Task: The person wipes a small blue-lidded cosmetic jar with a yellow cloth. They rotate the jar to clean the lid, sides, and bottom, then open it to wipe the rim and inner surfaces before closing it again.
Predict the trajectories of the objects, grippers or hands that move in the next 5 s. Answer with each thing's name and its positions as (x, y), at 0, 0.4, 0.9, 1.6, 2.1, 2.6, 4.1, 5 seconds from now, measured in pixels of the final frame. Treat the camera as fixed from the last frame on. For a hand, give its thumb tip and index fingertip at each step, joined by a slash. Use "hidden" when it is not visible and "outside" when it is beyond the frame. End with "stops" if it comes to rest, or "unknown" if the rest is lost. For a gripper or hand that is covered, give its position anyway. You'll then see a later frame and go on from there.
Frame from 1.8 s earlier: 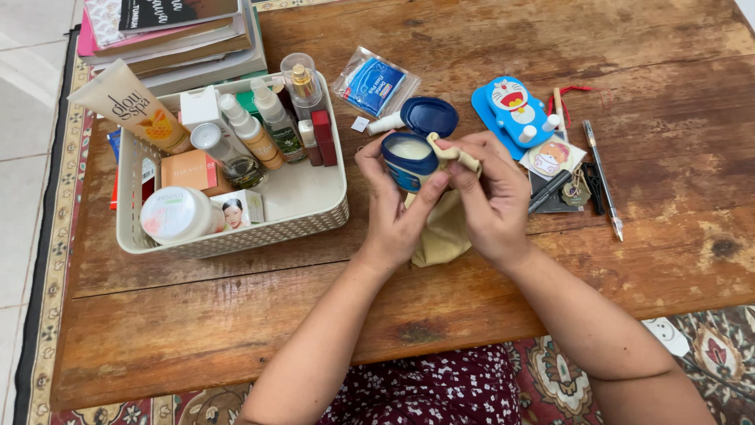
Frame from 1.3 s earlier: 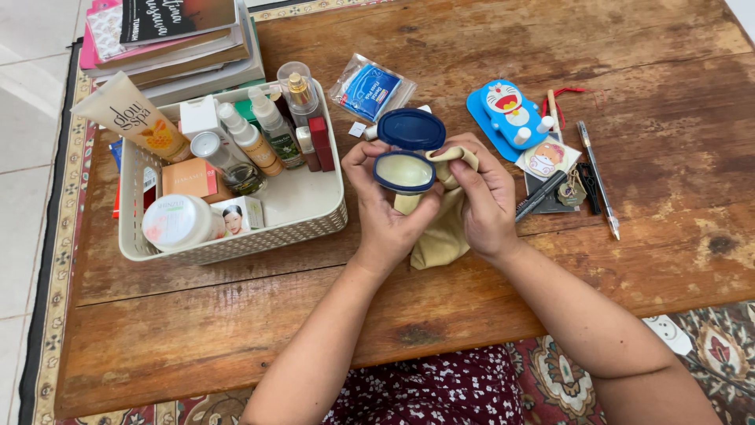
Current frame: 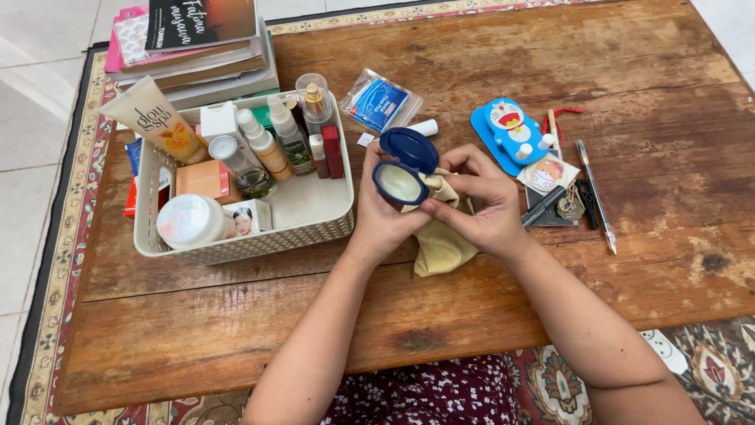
small cosmetic jar with blue flip lid: (401, 178) (392, 180) (406, 182) (411, 176) (404, 170) (403, 160) stops
yellow cloth: (442, 236) (438, 233) (455, 221) (451, 224) (452, 225) (455, 207) (440, 223) (439, 228)
left hand: (438, 206)/(404, 148) (431, 209)/(400, 146) (399, 219)/(426, 165) (392, 195)/(440, 168) (371, 170)/(441, 176) (376, 157)/(416, 168) (379, 155)/(400, 162) (382, 159)/(413, 177)
right hand: (426, 210)/(427, 184) (432, 218)/(429, 200) (494, 173)/(478, 159) (487, 172)/(472, 158) (486, 174)/(471, 156) (488, 147)/(472, 136) (439, 177)/(429, 156) (436, 183)/(425, 158)

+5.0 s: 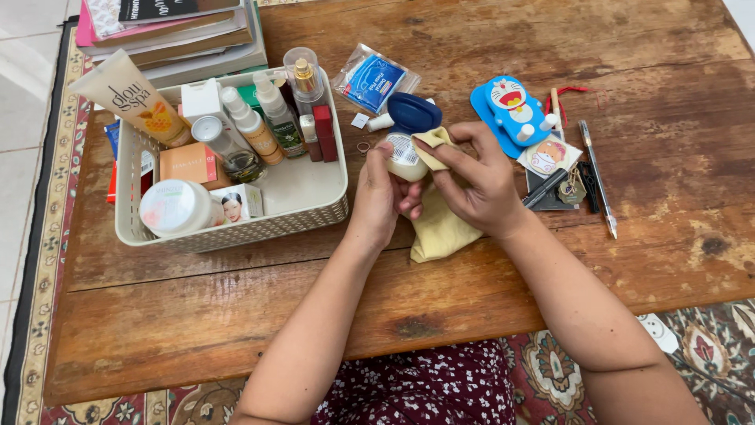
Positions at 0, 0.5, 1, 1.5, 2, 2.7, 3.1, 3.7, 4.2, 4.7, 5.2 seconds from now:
small cosmetic jar with blue flip lid: (407, 146) (404, 142) (405, 145) (402, 141) (403, 147) (398, 142) (401, 145) (406, 146) (405, 148) (393, 165) (401, 174)
left hand: (382, 141)/(414, 161) (396, 140)/(405, 142) (392, 140)/(405, 144) (380, 138)/(401, 136) (386, 142)/(414, 138) (383, 142)/(388, 126) (390, 147)/(386, 123) (395, 148)/(392, 124) (384, 141)/(406, 138) (367, 147)/(405, 182) (384, 156)/(417, 180)
right hand: (439, 168)/(427, 141) (432, 157)/(439, 141) (470, 145)/(463, 138) (448, 151)/(446, 140) (435, 170)/(437, 144) (428, 161)/(444, 142) (435, 155)/(441, 143) (443, 155)/(446, 148) (460, 141)/(459, 135) (447, 178)/(450, 165) (436, 176)/(433, 161)

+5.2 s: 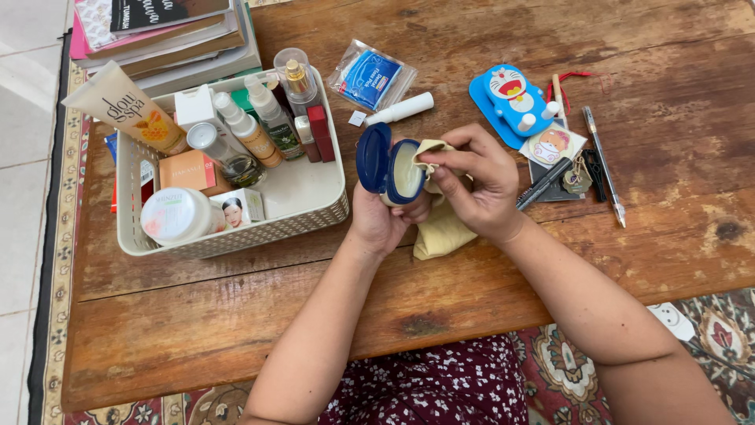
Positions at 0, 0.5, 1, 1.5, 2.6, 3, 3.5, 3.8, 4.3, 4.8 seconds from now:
small cosmetic jar with blue flip lid: (398, 170) (396, 166) (396, 165) (392, 164) (418, 179) (416, 177) (415, 175) (414, 175) (410, 173) (406, 174)
yellow cloth: (441, 222) (440, 222) (441, 221) (434, 226) (454, 203) (444, 215) (447, 218) (453, 209) (449, 214) (433, 229)
left hand: (379, 152)/(413, 175) (371, 145)/(408, 173) (377, 145)/(404, 179) (374, 143)/(400, 174) (403, 148)/(419, 158) (397, 145)/(417, 154) (399, 146)/(427, 140) (398, 147)/(421, 133) (392, 143)/(416, 167) (391, 146)/(410, 175)
right hand: (432, 170)/(427, 156) (428, 167)/(423, 148) (431, 166)/(428, 150) (426, 182)/(424, 169) (466, 126)/(466, 109) (444, 154)/(439, 137) (450, 158)/(438, 141) (468, 141)/(462, 126) (451, 148)/(448, 130) (437, 196)/(419, 184)

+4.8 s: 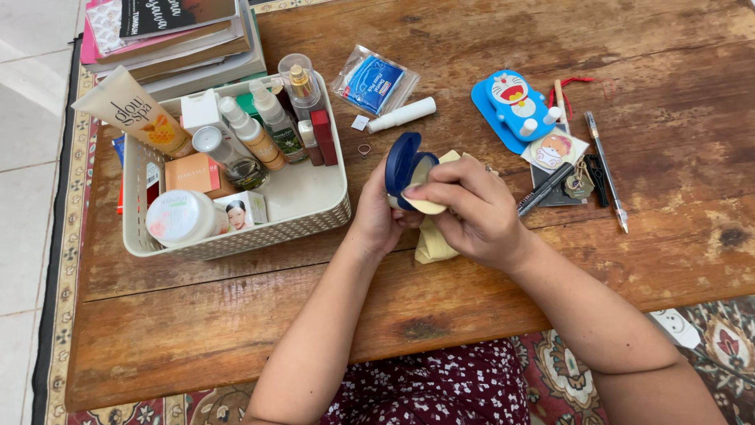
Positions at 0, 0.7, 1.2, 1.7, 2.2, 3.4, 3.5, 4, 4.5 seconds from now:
small cosmetic jar with blue flip lid: (408, 177) (409, 178) (410, 175) (411, 178) (401, 168) (385, 160) (386, 163) (391, 160) (390, 168)
yellow cloth: (434, 231) (455, 203) (446, 218) (438, 230) (433, 235) (433, 226) (441, 222) (432, 236) (458, 191)
left hand: (393, 149)/(412, 179) (390, 153)/(406, 191) (389, 151)/(407, 187) (396, 152)/(421, 157) (385, 150)/(410, 179) (361, 148)/(392, 170) (368, 138)/(393, 179) (367, 150)/(411, 169) (385, 144)/(418, 168)
right hand: (438, 199)/(420, 186) (482, 130)/(466, 118) (449, 158)/(434, 140) (429, 171)/(428, 153) (412, 201)/(410, 188) (418, 201)/(412, 193) (441, 169)/(436, 159) (415, 180)/(410, 161) (511, 126)/(507, 119)

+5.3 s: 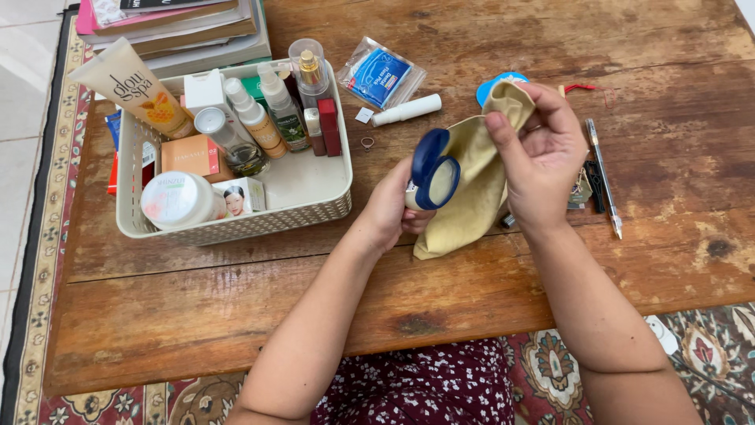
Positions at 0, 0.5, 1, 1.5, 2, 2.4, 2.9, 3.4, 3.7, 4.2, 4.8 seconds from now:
small cosmetic jar with blue flip lid: (433, 181) (437, 201) (438, 204) (440, 200) (451, 170) (435, 187) (439, 188) (432, 182) (436, 190) stops
yellow cloth: (474, 183) (458, 229) (469, 227) (469, 221) (463, 210) (467, 204) (462, 215) (462, 205) (466, 205) (469, 207) (473, 198)
left hand: (414, 154)/(417, 197) (426, 167)/(433, 194) (430, 176)/(423, 208) (433, 166)/(437, 195) (440, 158)/(445, 143) (417, 151)/(426, 148) (428, 155)/(432, 154) (411, 145)/(418, 161) (420, 150)/(423, 170) (434, 160)/(433, 166) (424, 155)/(429, 157)
right hand: (494, 117)/(515, 90) (443, 171)/(421, 155) (452, 176)/(438, 160) (438, 170)/(434, 158) (459, 132)/(453, 137) (463, 139)/(464, 125) (446, 153)/(439, 148) (457, 146)/(442, 130) (464, 148)/(462, 132) (463, 154)/(451, 148) (482, 129)/(491, 113)

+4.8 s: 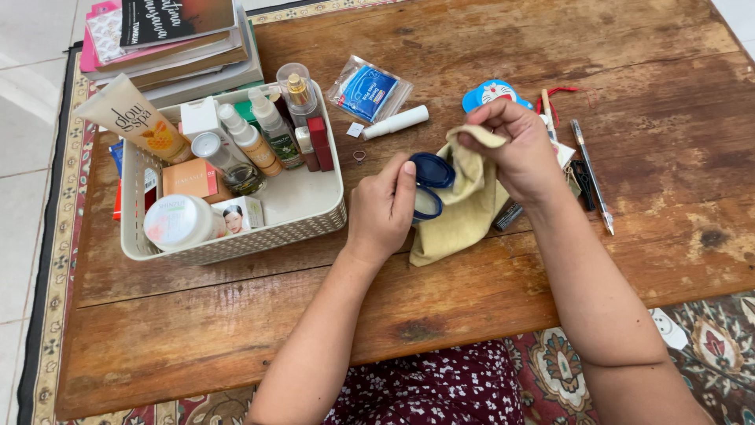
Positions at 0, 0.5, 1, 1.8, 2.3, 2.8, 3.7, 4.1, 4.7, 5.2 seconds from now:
small cosmetic jar with blue flip lid: (427, 195) (424, 192) (415, 184) (418, 180) (412, 190) (422, 195) (419, 200) (407, 190) (421, 196) (410, 197)
yellow cloth: (462, 203) (453, 213) (455, 213) (450, 214) (442, 223) (449, 225) (470, 194) (468, 189) (447, 217) (455, 214)
left hand: (410, 164)/(416, 166) (407, 161)/(414, 160) (392, 163)/(403, 149) (397, 161)/(406, 145) (391, 159)/(403, 152) (404, 167)/(411, 165) (386, 184)/(404, 165) (376, 148)/(408, 158) (403, 157)/(411, 166) (386, 152)/(421, 171)
right hand: (466, 137)/(473, 121) (433, 157)/(427, 131) (437, 169)/(434, 147) (446, 155)/(454, 143) (424, 190)/(411, 171) (444, 185)/(447, 171) (507, 93)/(508, 84) (521, 98)/(511, 86) (431, 163)/(420, 143) (437, 143)/(434, 154)

